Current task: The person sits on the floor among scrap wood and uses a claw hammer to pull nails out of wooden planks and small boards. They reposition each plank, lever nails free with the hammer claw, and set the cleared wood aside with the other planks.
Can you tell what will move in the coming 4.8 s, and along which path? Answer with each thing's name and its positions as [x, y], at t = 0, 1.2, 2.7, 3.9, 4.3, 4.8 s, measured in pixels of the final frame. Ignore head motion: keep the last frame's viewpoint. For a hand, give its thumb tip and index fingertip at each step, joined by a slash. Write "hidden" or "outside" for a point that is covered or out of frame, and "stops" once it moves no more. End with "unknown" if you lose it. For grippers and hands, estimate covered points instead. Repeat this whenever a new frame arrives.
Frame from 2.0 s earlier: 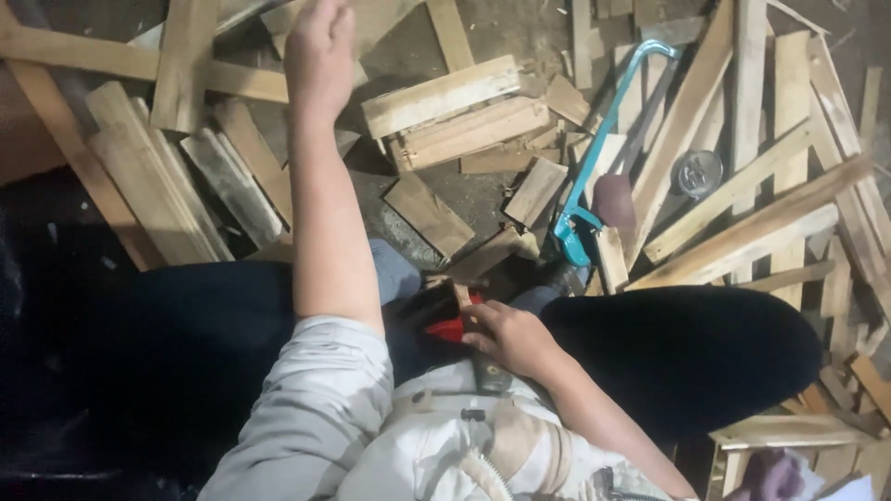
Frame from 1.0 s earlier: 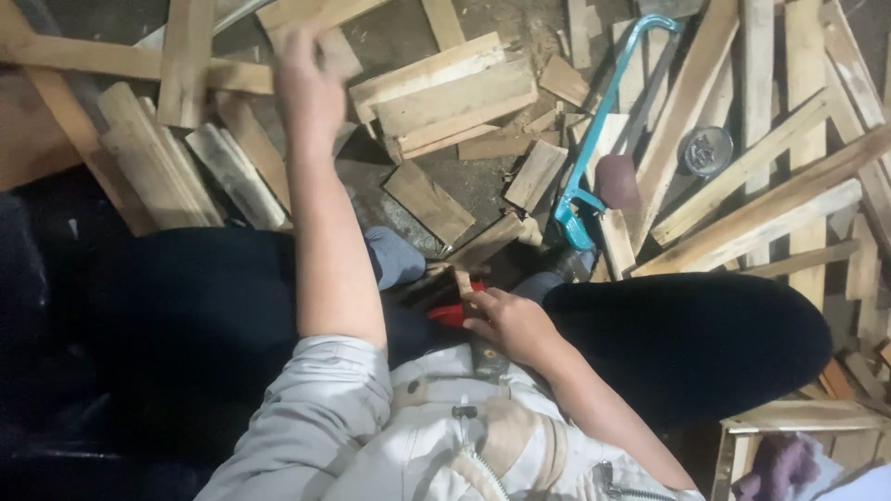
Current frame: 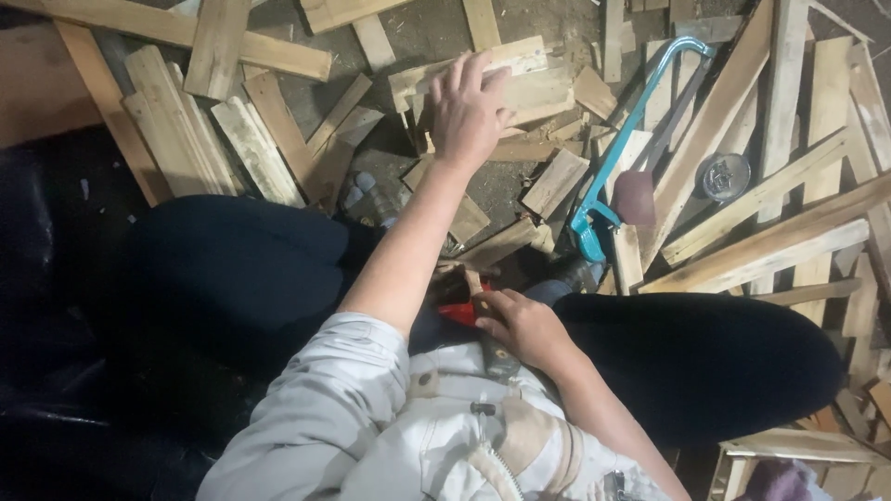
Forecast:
claw hammer: [484, 319] [485, 317] [485, 316] [483, 313] [489, 311] [476, 299]
short pale wooden plank: [494, 100] [482, 87] [483, 90] [550, 110] [554, 114] outside
left hand: [513, 104]/[507, 69] [505, 101]/[487, 57] [509, 101]/[490, 60] [512, 60]/[593, 89] [517, 61]/[601, 93] outside
right hand: [484, 325]/[480, 297] [484, 322]/[481, 294] [485, 321]/[484, 294] [488, 319]/[490, 296] [489, 314]/[484, 295] [467, 231]/[403, 241]

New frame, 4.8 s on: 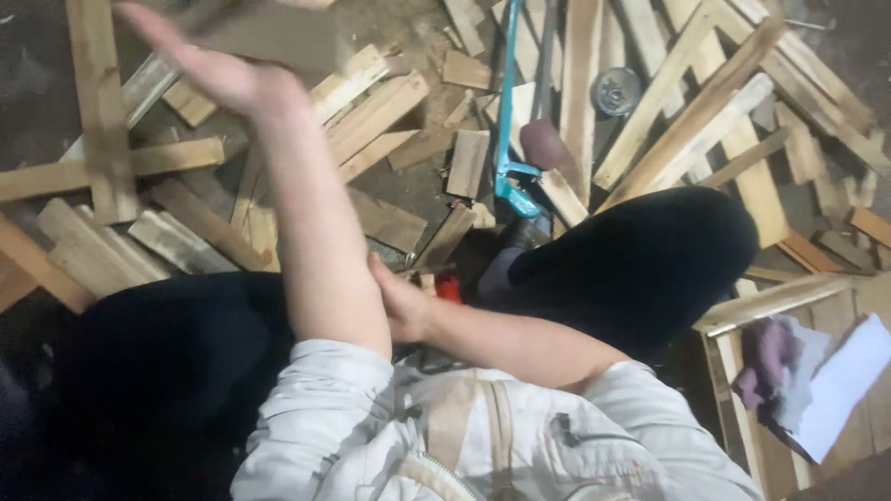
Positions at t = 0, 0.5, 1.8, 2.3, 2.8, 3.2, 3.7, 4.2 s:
short pale wooden plank: [265, 35] hidden [224, 77] [324, 112] [338, 115] [331, 118] stops
left hand: [140, 41]/outside outside [261, 56]/[210, 46] [366, 107]/[328, 75] [366, 103]/[335, 65] [367, 104]/[330, 67] [370, 102]/[335, 65] [371, 104]/[340, 65]
right hand: [374, 253]/[329, 285] [265, 402]/[243, 389] [298, 432]/[282, 419] [412, 155]/[411, 141] [391, 106]/[364, 86] [377, 104]/[356, 87] [399, 116]/[361, 89] [384, 112]/[361, 95]

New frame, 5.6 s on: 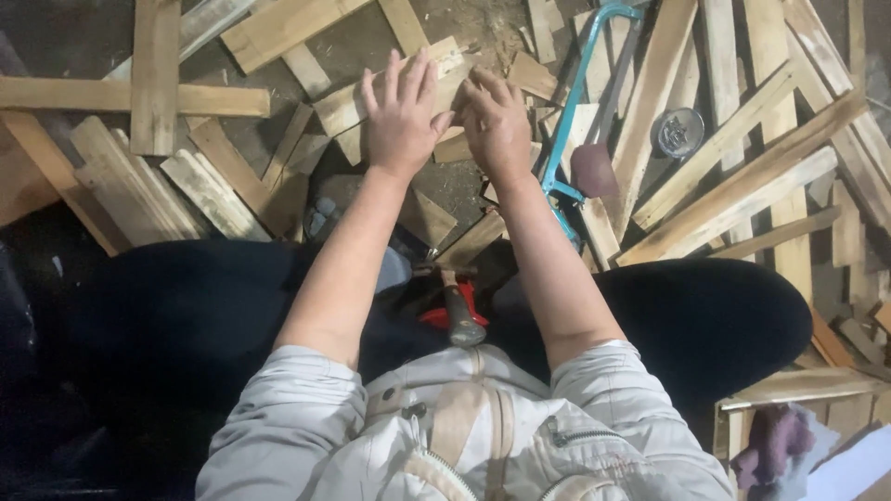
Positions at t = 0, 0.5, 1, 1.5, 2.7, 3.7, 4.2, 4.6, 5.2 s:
short pale wooden plank: [406, 118] [408, 122] [408, 126] [390, 131] stops
round tin of nails: [678, 132] [678, 132] [678, 132] [661, 132] [621, 155] [630, 148] [625, 152] [629, 149] [631, 146]
left hand: [449, 111]/[431, 61] [467, 131]/[434, 64] [410, 128]/[413, 67] [395, 143]/[384, 72] [401, 143]/[388, 71] [407, 138]/[394, 68] stops
right hand: [470, 108]/[462, 85] [463, 118]/[458, 86] [562, 98]/[570, 74] [637, 165]/[645, 159] [618, 177]/[622, 169] [631, 144]/[654, 135] [641, 151]/[642, 158] [668, 141]/[664, 140] [622, 154]/[624, 152]

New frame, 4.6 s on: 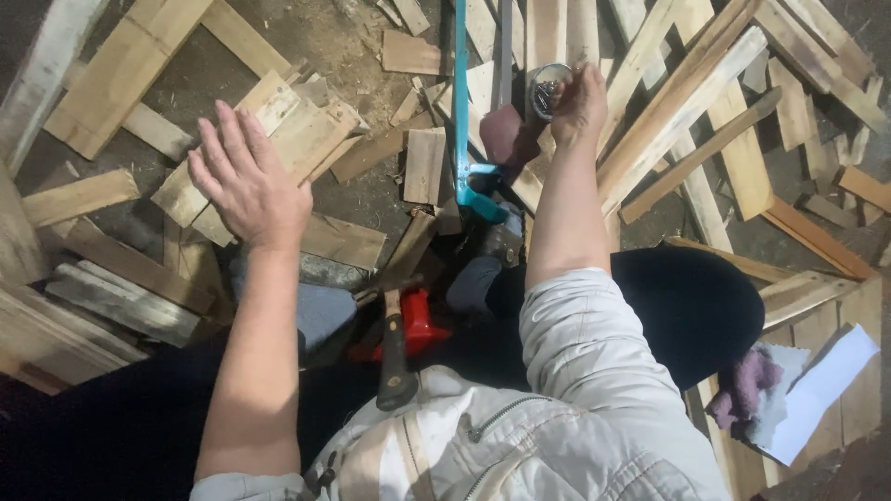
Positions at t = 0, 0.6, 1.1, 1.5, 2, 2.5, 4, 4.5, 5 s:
claw hammer: [394, 342] [394, 342] [394, 342] [394, 342] [394, 342] [394, 342] [394, 342] [435, 336] [377, 246]
round tin of nails: [551, 92] [557, 83] [562, 80] [543, 97] [500, 139] stops
left hand: [300, 169]/[242, 109] [297, 167]/[242, 106] [307, 164]/[252, 93] [285, 153]/[269, 89] [330, 165]/[267, 95] [344, 143]/[264, 88] [302, 108]/[293, 105] [303, 109]/[299, 110] [296, 116]/[288, 108]
right hand: [594, 66]/[589, 66] [553, 91]/[554, 88] [574, 84]/[578, 74] [500, 17]/[507, 2] [309, 104]/[303, 95] [307, 105]/[307, 99] [382, 232]/[390, 212] [396, 278]/[421, 300] [405, 212]/[412, 171]

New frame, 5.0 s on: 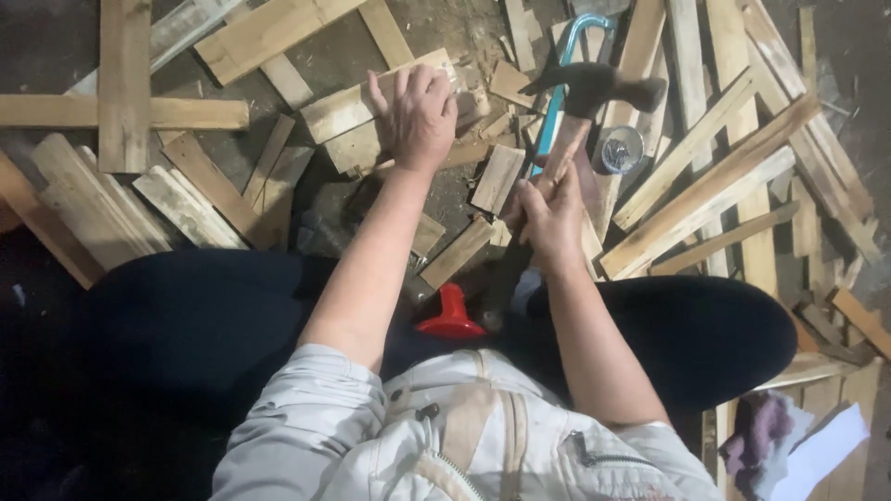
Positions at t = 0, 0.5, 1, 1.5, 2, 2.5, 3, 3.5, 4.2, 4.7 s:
claw hammer: [548, 181] [530, 185] [515, 182] [510, 192] [503, 181] [499, 183] [525, 163] [538, 159] [528, 158] [526, 163]
left hand: [446, 93]/[447, 84] [457, 101]/[453, 102] [449, 92]/[448, 109] [449, 86]/[449, 90] [454, 92]/[449, 89] [471, 140]/[421, 53] [440, 138]/[414, 55] [436, 138]/[413, 59] [433, 125]/[431, 65] [442, 138]/[424, 59]
right hand: [526, 186]/[541, 157] [527, 163]/[515, 159] [514, 144]/[531, 95] [495, 171]/[502, 113] [488, 166]/[500, 106] [489, 164]/[501, 106] [527, 136]/[548, 82] [540, 132]/[565, 62] [543, 89]/[529, 63] [522, 145]/[539, 68]

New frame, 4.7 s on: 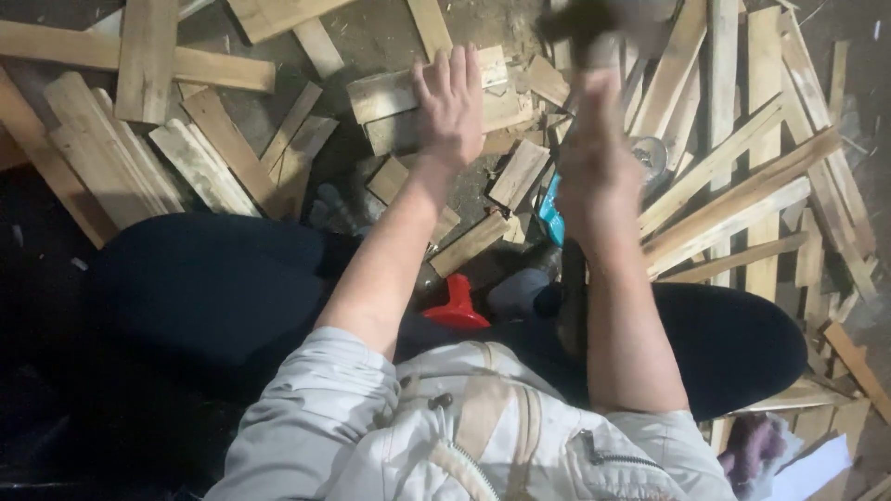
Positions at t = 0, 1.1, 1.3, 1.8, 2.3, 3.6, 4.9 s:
claw hammer: [589, 160] [566, 180] [564, 184] [553, 199] [563, 198] [563, 161] [576, 180]
left hand: [474, 127]/[466, 44] [439, 84]/[467, 40] [443, 83]/[469, 41] [481, 105]/[466, 43] [468, 97]/[473, 44] [473, 146]/[475, 144] [496, 73]/[497, 66]
right hand: [570, 142]/[607, 63] [551, 140]/[569, 91] [548, 143]/[564, 87] [530, 165]/[547, 108] [545, 168]/[568, 114] [555, 155]/[575, 88] [568, 148]/[588, 99]

